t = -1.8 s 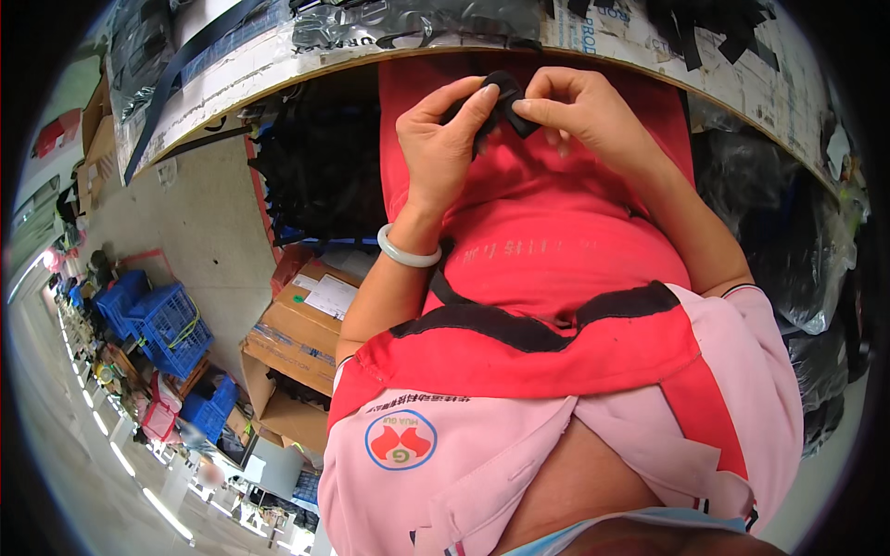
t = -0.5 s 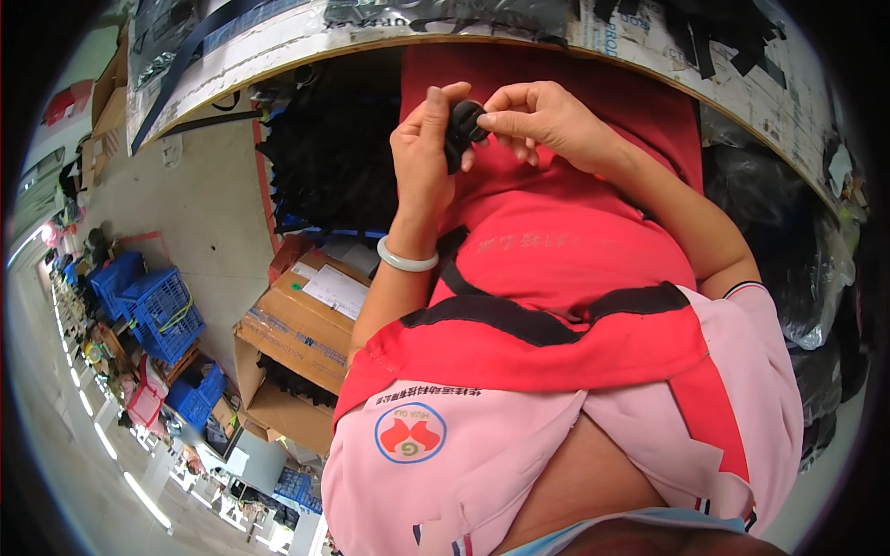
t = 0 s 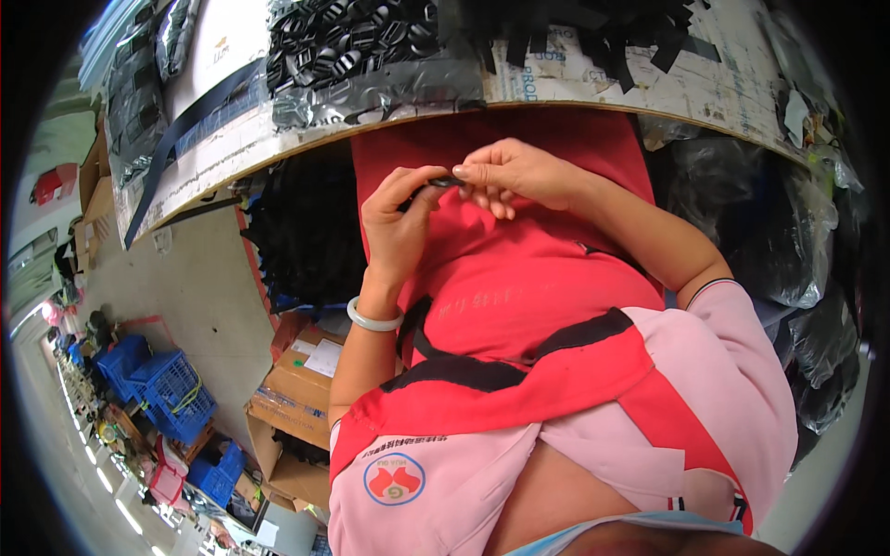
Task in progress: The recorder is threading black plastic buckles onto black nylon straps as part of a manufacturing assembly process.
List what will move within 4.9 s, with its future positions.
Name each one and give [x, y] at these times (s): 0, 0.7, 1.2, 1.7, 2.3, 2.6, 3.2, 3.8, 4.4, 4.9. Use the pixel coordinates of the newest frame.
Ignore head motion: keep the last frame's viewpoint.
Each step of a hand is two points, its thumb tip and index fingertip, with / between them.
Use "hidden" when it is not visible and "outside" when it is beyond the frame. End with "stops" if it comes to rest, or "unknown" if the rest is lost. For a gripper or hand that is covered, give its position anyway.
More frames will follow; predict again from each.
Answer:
black plastic buckle: [445, 181] [443, 166] [452, 151] [453, 148] [468, 159] [460, 157] [465, 156] hidden hidden hidden
black nylon strap: hidden hidden [502, 188] [514, 190] [502, 177] [472, 165] [480, 178] hidden hidden hidden
handful of black buckles: [409, 202] [432, 212] [444, 208] [428, 184] [437, 189] [449, 203] [446, 202] [286, 318] [416, 239] [429, 229]
left hand: [441, 189]/[440, 168] [429, 169]/[443, 180] [443, 162]/[461, 163] [452, 163]/[453, 150] [463, 176]/[462, 158] [451, 159]/[464, 157] [457, 166]/[459, 155] [269, 287]/[264, 269] [405, 192]/[434, 192] [452, 199]/[451, 170]
right hand: [460, 173]/[469, 193] [554, 41]/[554, 30] [485, 176]/[483, 171] [485, 164]/[485, 177] [483, 139]/[468, 143] [480, 168]/[479, 153] [484, 145]/[484, 155] [452, 177]/[457, 181] [446, 183]/[446, 188] [460, 178]/[460, 187]

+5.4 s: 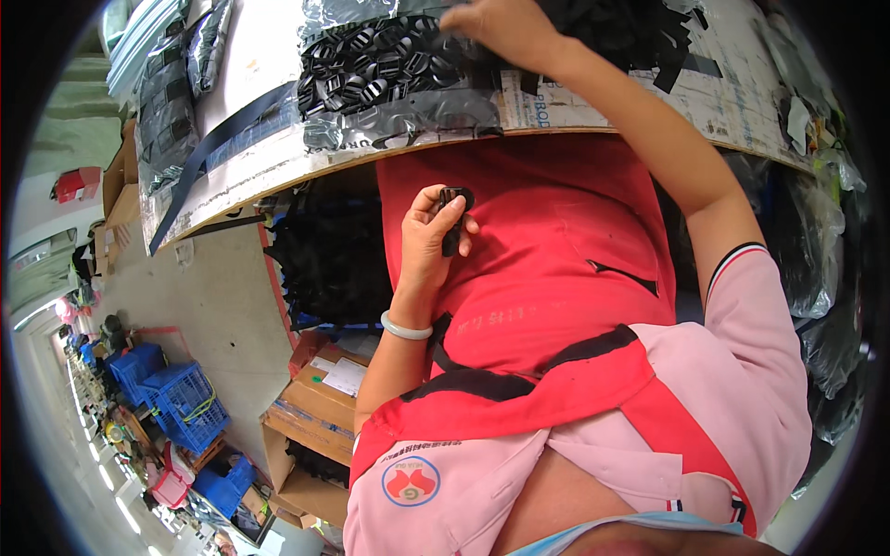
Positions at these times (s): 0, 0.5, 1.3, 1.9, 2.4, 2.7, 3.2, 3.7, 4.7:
black plastic buckle: [456, 199] [424, 181] [436, 171] [443, 169] [445, 174] [448, 172] [463, 178] [473, 185] [463, 181]
black nylon strap: hidden hidden [510, 221] [512, 228] [523, 230] [529, 232] [508, 229] [511, 229] [486, 203]
handful of black buckles: [451, 239] [434, 230] [425, 216] [432, 214] [433, 217] [435, 217] hidden hidden [432, 213]
left hand: [456, 199]/[455, 199] [427, 194]/[434, 192] [445, 190]/[441, 176] [445, 190]/[440, 173] [446, 194]/[442, 176] [448, 195]/[443, 177] [460, 195]/[458, 182] [470, 200]/[470, 185] [459, 193]/[460, 180]

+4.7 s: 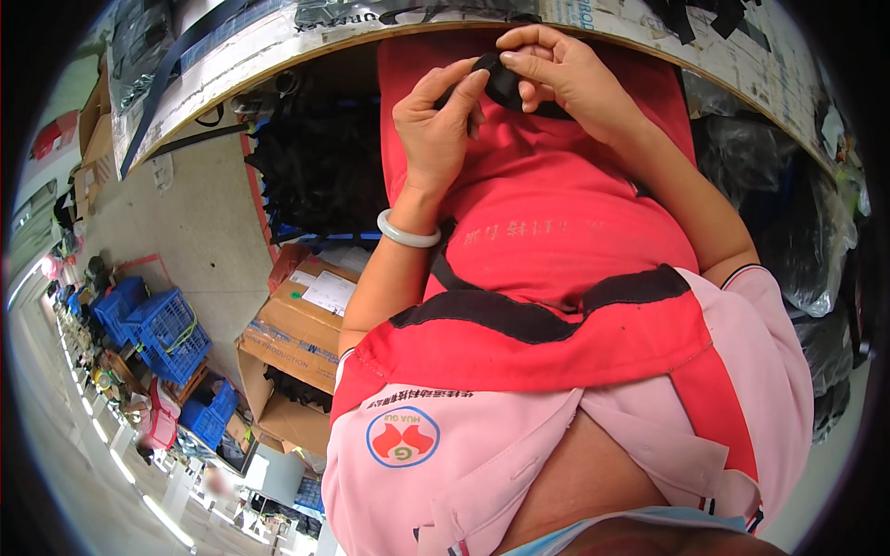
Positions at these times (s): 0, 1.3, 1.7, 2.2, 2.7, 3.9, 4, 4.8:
black plastic buckle: hidden [467, 108] [461, 78] [510, 83] [555, 126] [497, 78] [496, 82] [502, 71]
black nylon strap: hidden hidden hidden [523, 23] [571, 121] [522, 125] [523, 127] [512, 95]
handful of black buckles: [445, 99] [428, 140] [449, 127] [485, 130] [511, 129] [466, 132] [469, 130] [455, 103]
left hand: [481, 79]/[482, 66] [462, 124]/[459, 89] [460, 82]/[470, 80] [505, 77]/[526, 78] [544, 125]/[549, 124] [487, 87]/[498, 83] [482, 81]/[497, 83] [495, 83]/[496, 71]
right hand: [506, 57]/[502, 55] [483, 91]/[486, 106] outside [571, 34]/[575, 36] [528, 87]/[513, 82] [515, 82]/[507, 78] [511, 86]/[505, 80] [518, 63]/[520, 66]

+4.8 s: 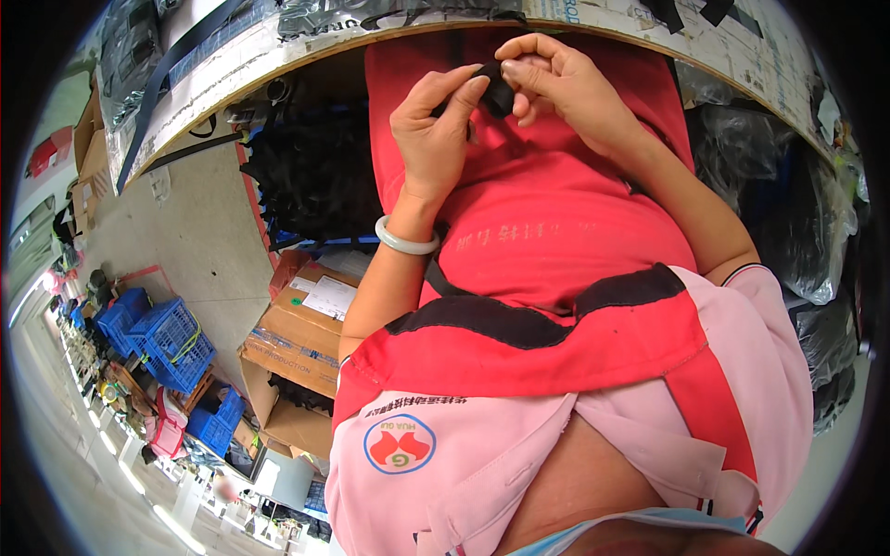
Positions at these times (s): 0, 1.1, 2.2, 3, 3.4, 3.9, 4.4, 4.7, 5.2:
black plastic buckle: hidden [424, 116] [430, 115] [453, 83] [458, 76] [464, 80] [481, 125] [368, 202] hidden
black nylon strap: hidden hidden [532, 135] [547, 138] [526, 132] [518, 125] [493, 146] [443, 186] hidden
black plastic buckle: hidden [408, 149] [433, 148] [449, 140] [453, 128] [429, 118] [430, 142] [393, 147] [348, 155]
left hand: [481, 86]/[482, 74] [405, 114]/[412, 107] [420, 115]/[438, 93] [440, 99]/[458, 98] [450, 86]/[466, 84] [461, 94]/[459, 80] [468, 134]/[475, 120] [350, 199]/[363, 190] [353, 166]/[350, 144]
right hand: [504, 65]/[506, 67] outside [469, 102]/[474, 121] [470, 85]/[460, 80] [483, 98]/[471, 83] [474, 83]/[480, 75] [491, 105]/[494, 122] [537, 64]/[533, 58] [537, 73]/[528, 67]

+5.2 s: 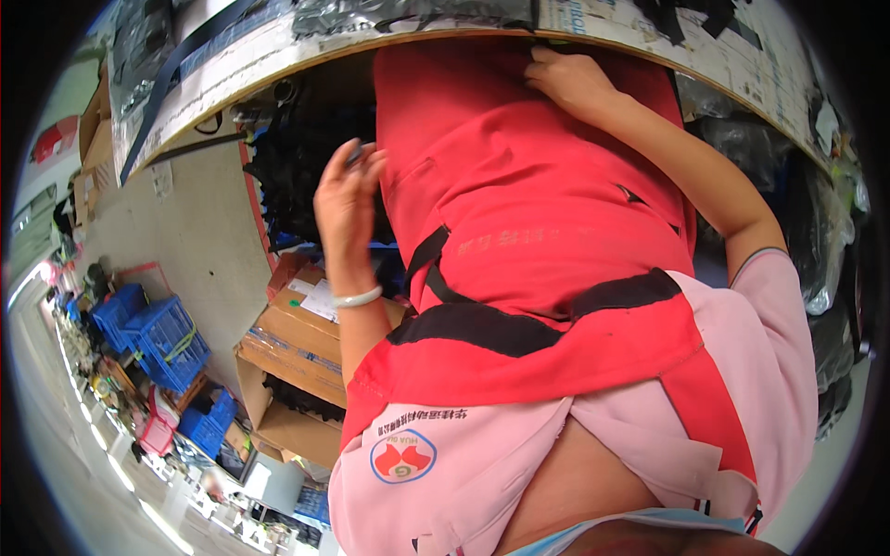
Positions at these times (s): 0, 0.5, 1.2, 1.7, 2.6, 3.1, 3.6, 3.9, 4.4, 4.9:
black plastic buckle: [355, 153] [446, 109] [447, 95] [466, 95] [466, 86] [472, 84] [448, 129] [289, 194] hidden hidden
black nylon strap: [534, 56] [492, 128] [498, 122] [489, 117] [493, 113] [482, 107] [447, 115] [379, 146] hidden hidden
left hand: [359, 164]/[356, 143] [451, 114]/[446, 99] [461, 104]/[466, 99] [471, 110]/[471, 104] [457, 90]/[460, 79] [464, 98]/[461, 81] [431, 132]/[437, 116] [275, 205]/[276, 186] [307, 122]/[300, 113] outside
right hand: [543, 81]/[534, 75] [486, 111]/[488, 122] [486, 91]/[489, 110] [483, 83]/[481, 101] [491, 98]/[507, 105] [487, 74]/[483, 79] [474, 127]/[468, 132] [484, 107]/[472, 101] [495, 108]/[483, 108] [495, 105]/[485, 106]

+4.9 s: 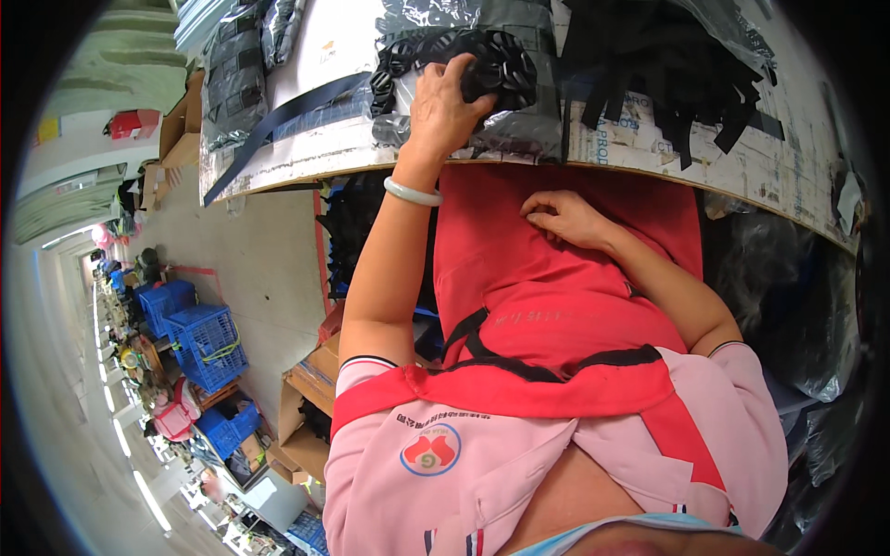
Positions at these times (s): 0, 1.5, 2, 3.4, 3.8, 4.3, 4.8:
black plastic buckle: hidden [540, 150] [558, 188] [536, 198] [531, 191] [540, 199] [534, 191]
black nylon strap: hidden hidden hidden [589, 260] [588, 252] [592, 252] [552, 218]
handful of black buckles: [474, 81] [489, 152] [512, 221] [524, 246] [507, 223] [512, 235] [502, 210]
left hand: [498, 101]/[461, 56] [471, 99]/[498, 101] [501, 166]/[535, 186] [534, 215]/[546, 212] [533, 208]/[534, 197] [531, 209]/[538, 197] [531, 196]/[533, 190]
right hand: [533, 218]/[526, 217] [557, 167]/[553, 150] [571, 191]/[564, 177] [560, 222]/[560, 232] [556, 201]/[555, 215] [553, 195]/[545, 198] [557, 208]/[561, 200]

